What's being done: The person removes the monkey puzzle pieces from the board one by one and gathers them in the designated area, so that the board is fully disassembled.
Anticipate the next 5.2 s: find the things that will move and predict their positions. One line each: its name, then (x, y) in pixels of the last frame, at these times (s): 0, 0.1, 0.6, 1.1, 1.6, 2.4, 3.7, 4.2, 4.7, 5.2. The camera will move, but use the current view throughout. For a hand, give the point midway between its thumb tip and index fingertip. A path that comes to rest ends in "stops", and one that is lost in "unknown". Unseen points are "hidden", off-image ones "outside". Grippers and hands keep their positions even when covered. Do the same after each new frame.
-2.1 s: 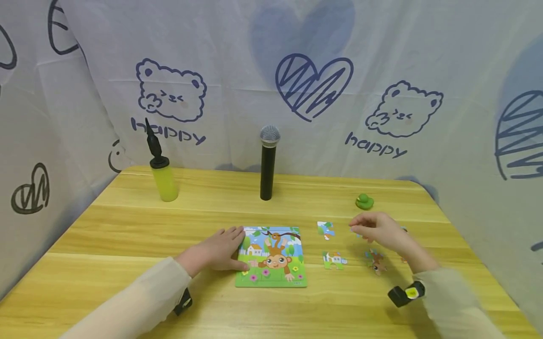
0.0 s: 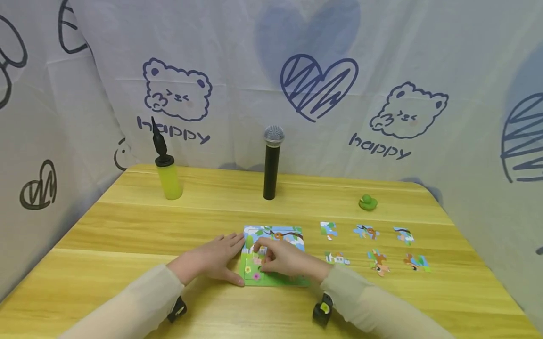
green puzzle piece with yellow and pink flowers: (253, 270) (253, 270) (264, 267) (317, 279) (342, 299) stops
right hand: (256, 256) (257, 254) (270, 250) (316, 261) (337, 278) (336, 280) (279, 262) (278, 263) (279, 258) (286, 255)

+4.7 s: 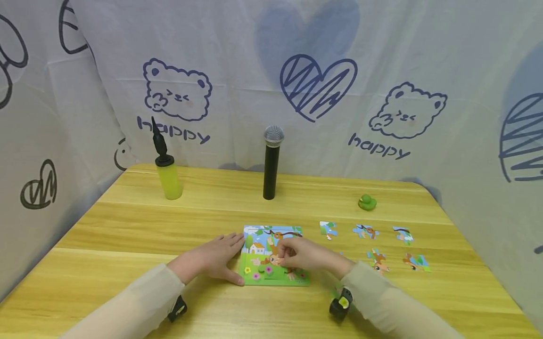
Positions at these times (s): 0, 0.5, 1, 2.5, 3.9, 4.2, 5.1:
green puzzle piece with monkey chin: (274, 271) (279, 268) (323, 269) (389, 303) hidden hidden hidden
right hand: (278, 257) (286, 254) (326, 256) (384, 280) (292, 258) (291, 256) (290, 251)

